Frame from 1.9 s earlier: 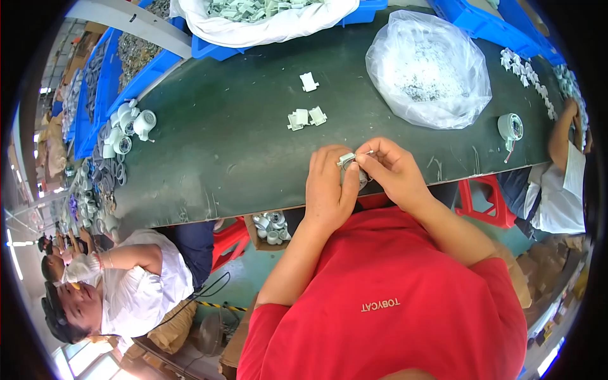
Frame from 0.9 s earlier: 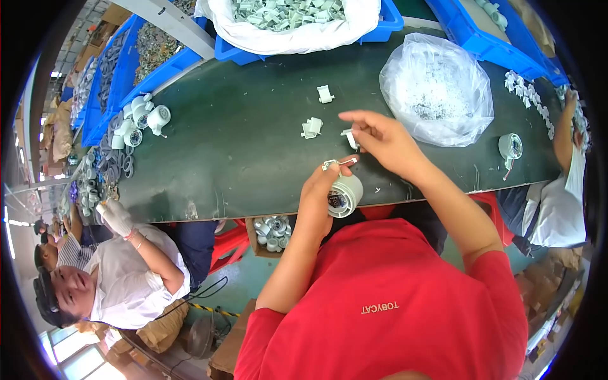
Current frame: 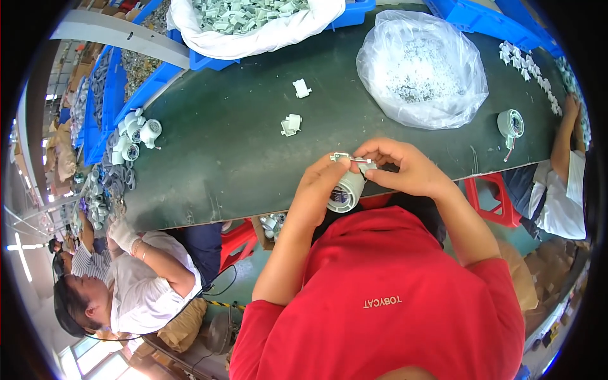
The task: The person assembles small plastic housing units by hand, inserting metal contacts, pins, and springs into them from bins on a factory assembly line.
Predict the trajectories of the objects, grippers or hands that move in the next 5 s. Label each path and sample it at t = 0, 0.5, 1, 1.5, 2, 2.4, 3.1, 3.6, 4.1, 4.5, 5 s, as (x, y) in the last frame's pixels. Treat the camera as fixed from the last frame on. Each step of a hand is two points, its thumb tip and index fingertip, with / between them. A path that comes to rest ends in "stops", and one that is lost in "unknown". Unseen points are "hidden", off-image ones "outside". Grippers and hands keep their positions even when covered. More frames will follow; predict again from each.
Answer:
pale green round housing with wires: (345, 190) (349, 170) (350, 170) (354, 178) (353, 172) (353, 172) (358, 174) (355, 173) (346, 180) (186, 152) (152, 142)
pale green round housing with wires: (510, 123) (510, 123) (510, 123) (510, 123) (510, 123) (510, 123) (510, 123) (510, 123) (510, 123) (512, 122) (388, 163)
small pale green plastic cover: (367, 166) (351, 156) (348, 158) (346, 160) (359, 161) (361, 161) (361, 165) (355, 164) (355, 169) hidden hidden
left hand: (342, 158)/(353, 167) (341, 159)/(342, 142) (345, 164)/(348, 149) (351, 166)/(349, 155) (362, 166)/(356, 152) (363, 167)/(357, 155) (363, 170)/(358, 155) (359, 169)/(353, 156) (355, 176)/(350, 164) (212, 163)/(181, 158) (393, 186)/(379, 132)
right hand: (369, 175)/(359, 158) (357, 166)/(349, 146) (353, 171)/(352, 151) (362, 162)/(359, 158) (413, 94)/(414, 92) (410, 95)/(410, 95) (375, 163)/(367, 160) (361, 159)/(357, 153) (360, 162)/(355, 163) (496, 117)/(525, 108) (407, 186)/(386, 158)

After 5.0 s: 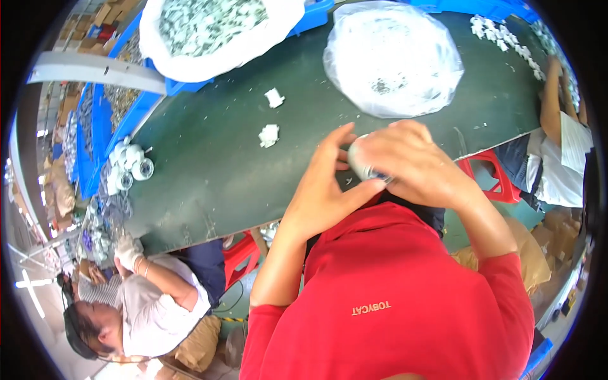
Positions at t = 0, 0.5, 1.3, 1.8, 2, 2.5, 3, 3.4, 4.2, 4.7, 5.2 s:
pale green round housing with wires: (367, 160) (323, 179) (330, 184) (316, 190) (316, 189) (318, 190) (333, 188) (320, 173) (320, 178) (329, 173) (318, 184)
small pale green plastic cover: (275, 98) (275, 98) (275, 98) (275, 98) (274, 97) (318, 151) (355, 151) (331, 161) (323, 167) (335, 164) (329, 175)
left hand: (375, 182)/(353, 130) (333, 189)/(327, 153) (322, 172)/(323, 163) (320, 173)/(320, 169) (319, 171)/(319, 169) (318, 168)/(323, 165) (333, 171)/(333, 166) (324, 165)/(319, 145) (331, 170)/(325, 158) (340, 171)/(329, 159) (333, 180)/(324, 168)
right hand: (391, 180)/(362, 155) (341, 173)/(334, 165) (336, 166)/(335, 166) (303, 116)/(309, 112) (267, 105)/(269, 85) (315, 148)/(322, 145) (362, 154)/(347, 138) (337, 173)/(327, 153) (338, 167)/(331, 157) (387, 87)/(389, 83) (399, 78)/(400, 78)

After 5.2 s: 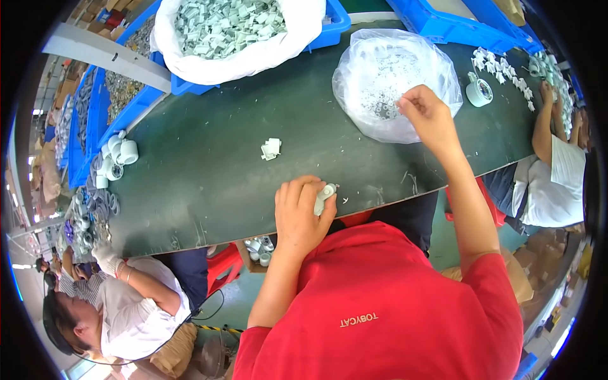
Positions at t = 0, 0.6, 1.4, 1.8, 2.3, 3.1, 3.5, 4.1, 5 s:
pale green round housing with wires: (323, 201) (320, 203) (317, 202) (300, 215) (172, 153) (127, 155) stops
pale green round housing with wires: (479, 92) (479, 92) (479, 92) (479, 92) (477, 93) (327, 190) (329, 194) (329, 199) (310, 213)
small pale green plastic cover: (327, 192) (328, 194) (325, 191) (307, 207) hidden hidden hidden hidden hidden
small pale green plastic cover: (274, 145) (274, 145) (274, 145) (274, 145) (274, 145) (274, 145) (274, 145) (274, 145) (313, 152)
left hand: (330, 197)/(323, 185) (332, 197)/(324, 186) (330, 193)/(322, 188) (305, 214)/(301, 207) (242, 181)/(208, 168) (335, 190)/(324, 168) (322, 183)/(321, 174) (325, 192)/(322, 181) (299, 192)/(302, 187)
right hand: (402, 104)/(403, 104) (340, 189)/(331, 182) (332, 184)/(326, 181) (333, 199)/(335, 194) (470, 89)/(485, 85) (335, 177)/(330, 172) (336, 178)/(335, 175) (333, 182)/(333, 186) (326, 157)/(307, 144)

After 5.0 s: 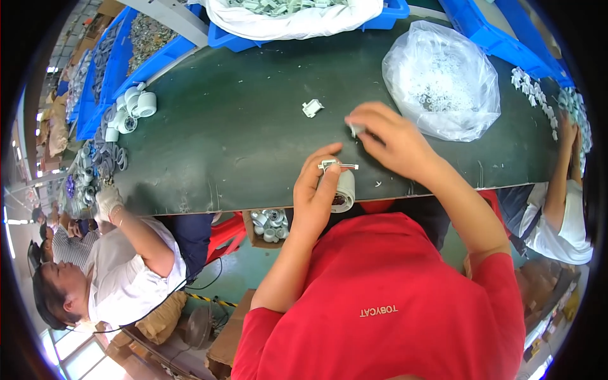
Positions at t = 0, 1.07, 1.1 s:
pale green round housing with wires: (341, 191) (355, 174) (358, 173)
small pale green plastic cover: (356, 128) (376, 165) (373, 163)
left hand: (334, 167)/(337, 163) (354, 158)/(353, 146) (356, 158)/(354, 144)
right hand: (367, 136)/(351, 119) (382, 174)/(374, 147) (377, 175)/(370, 149)

